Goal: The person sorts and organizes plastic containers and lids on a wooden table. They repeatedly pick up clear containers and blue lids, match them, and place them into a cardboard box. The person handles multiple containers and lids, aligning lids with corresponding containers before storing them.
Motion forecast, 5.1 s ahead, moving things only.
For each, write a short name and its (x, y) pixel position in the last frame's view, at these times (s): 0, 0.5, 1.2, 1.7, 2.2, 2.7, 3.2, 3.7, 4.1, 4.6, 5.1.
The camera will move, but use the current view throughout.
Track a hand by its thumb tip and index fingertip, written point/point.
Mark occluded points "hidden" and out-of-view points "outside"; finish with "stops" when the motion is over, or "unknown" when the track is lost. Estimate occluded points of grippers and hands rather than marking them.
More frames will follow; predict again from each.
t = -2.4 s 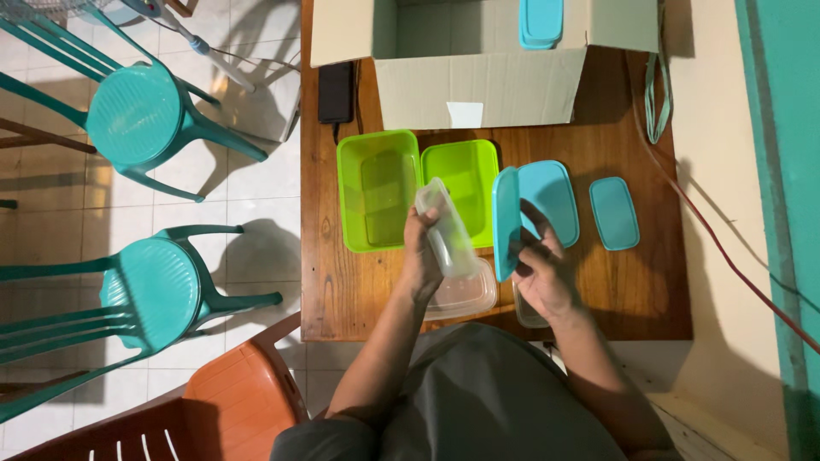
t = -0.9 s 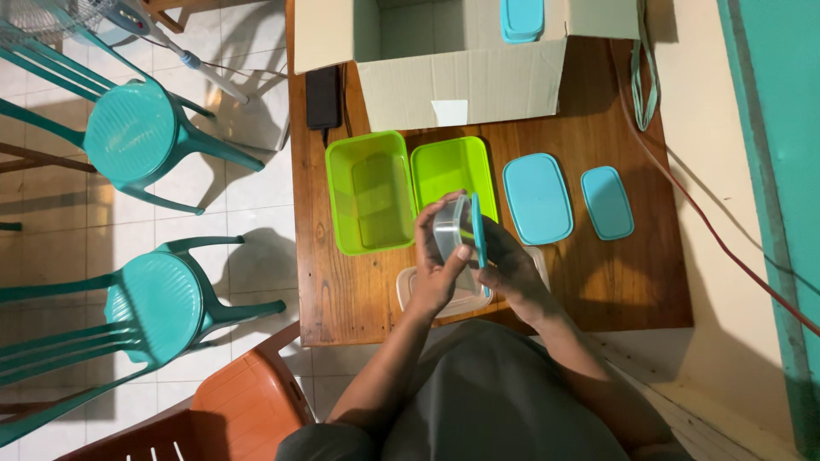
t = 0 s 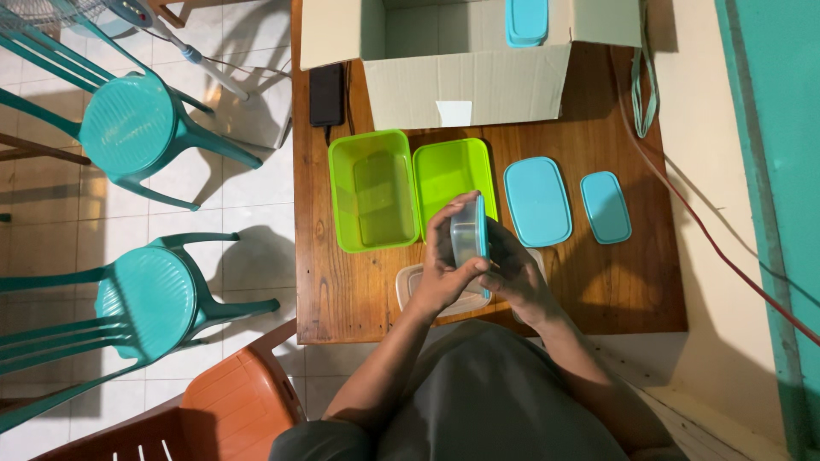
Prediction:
small blue plastic lid: (482, 237) (484, 234) (444, 249) (431, 213) (389, 209) (371, 208) (372, 229) (374, 222) (338, 240) (336, 249) (353, 240)
left hand: (489, 266)/(461, 206) (491, 263)/(460, 206) (421, 238)/(420, 201) (429, 237)/(421, 212) (384, 235)/(383, 213) (363, 234)/(366, 208) (358, 257)/(362, 227) (344, 236)/(347, 211) (305, 209)/(315, 197) (314, 218)/(324, 205) (348, 230)/(356, 221)
right hand: (484, 279)/(483, 221) (483, 277)/(484, 220) (489, 270)/(470, 259) (453, 247)/(443, 227) (409, 246)/(407, 224) (397, 235)/(397, 218) (401, 219)/(402, 200) (394, 218)/(403, 180) (384, 250)/(379, 232) (361, 267)/(362, 241) (378, 260)/(379, 240)

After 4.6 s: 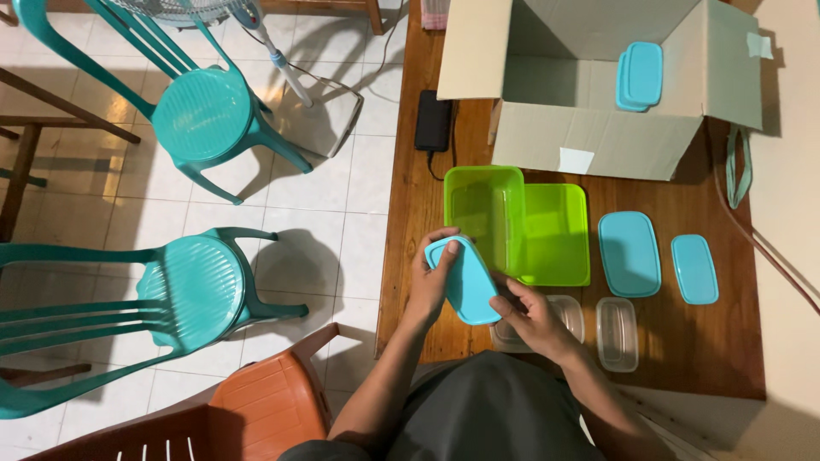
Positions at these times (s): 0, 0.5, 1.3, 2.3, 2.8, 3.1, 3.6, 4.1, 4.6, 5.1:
small clear plastic container: hidden hidden hidden (480, 250) (516, 244) (555, 261) (575, 242) (701, 48) hidden hidden
small blue plastic lid: (465, 279) (474, 271) (486, 308) (475, 271) (515, 274) (559, 271) (576, 251) (700, 67) (645, 73) (643, 79)
left hand: (455, 246)/(457, 233) (482, 263)/(475, 252) (502, 322)/(486, 282) (448, 252)/(445, 244) (532, 290)/(522, 263) (556, 306)/(545, 258) (589, 303)/(567, 224) (519, 294)/(522, 260) (517, 290)/(507, 279) (524, 282)/(516, 268)
right hand: (492, 302)/(485, 274) (502, 297)/(495, 275) (519, 296)/(510, 270) (519, 280)/(525, 255) (545, 299)/(559, 272) (551, 304)/(585, 264) (579, 275)/(597, 225) (695, 71)/(741, 30) (649, 66)/(665, 50) (636, 70)/(658, 57)

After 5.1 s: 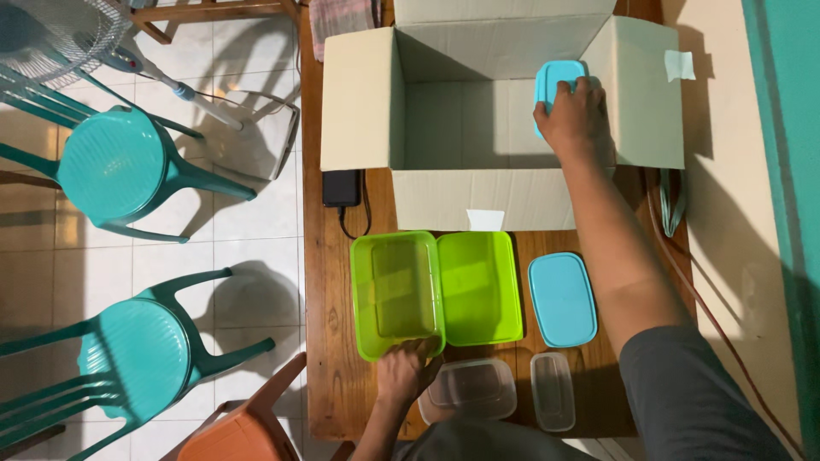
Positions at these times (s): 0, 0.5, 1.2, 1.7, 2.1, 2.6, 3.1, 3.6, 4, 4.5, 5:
small blue plastic lid: (622, 317) (622, 317) (622, 317) (622, 317) (622, 317) (622, 317) (622, 317) (622, 317) (640, 306) (630, 311) (489, 375)
left hand: (440, 355)/(432, 339) (439, 354)/(432, 339) (440, 362)/(433, 331) (427, 393)/(429, 368) (414, 431)/(422, 407) outside/(425, 447) (431, 427)/(442, 410) (503, 427)/(512, 408) (502, 402)/(513, 396) (518, 403)/(531, 392) (460, 392)/(461, 372)
right hand: (539, 105)/(562, 86) (539, 114)/(565, 89) (522, 161)/(527, 142) (420, 404)/(417, 373) (402, 449)/(401, 412) (421, 445)/(417, 413) (512, 375)/(512, 355) (606, 323)/(626, 298) (619, 325)/(636, 299) (636, 321)/(641, 311) (494, 397)/(495, 379)

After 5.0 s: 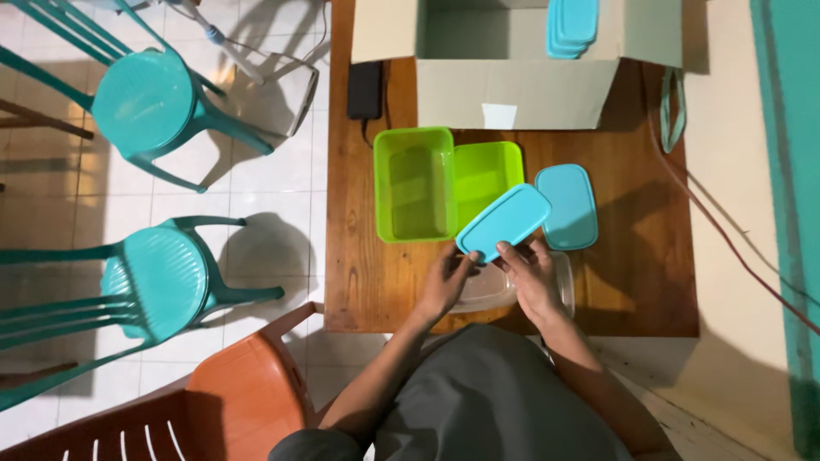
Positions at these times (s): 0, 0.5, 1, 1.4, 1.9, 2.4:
small blue plastic lid: (504, 223) (430, 219) (406, 207) (381, 212) (378, 217) (396, 207)
left hand: (475, 255)/(475, 246) (390, 243)/(396, 232) (375, 225)/(364, 191) (373, 217)/(389, 205) (374, 221)/(384, 208) (411, 246)/(392, 201)
right hand: (508, 248)/(508, 237) (474, 231)/(476, 220) (439, 237)/(446, 233) (427, 241)/(424, 234) (412, 254)/(416, 229) (416, 264)/(420, 244)

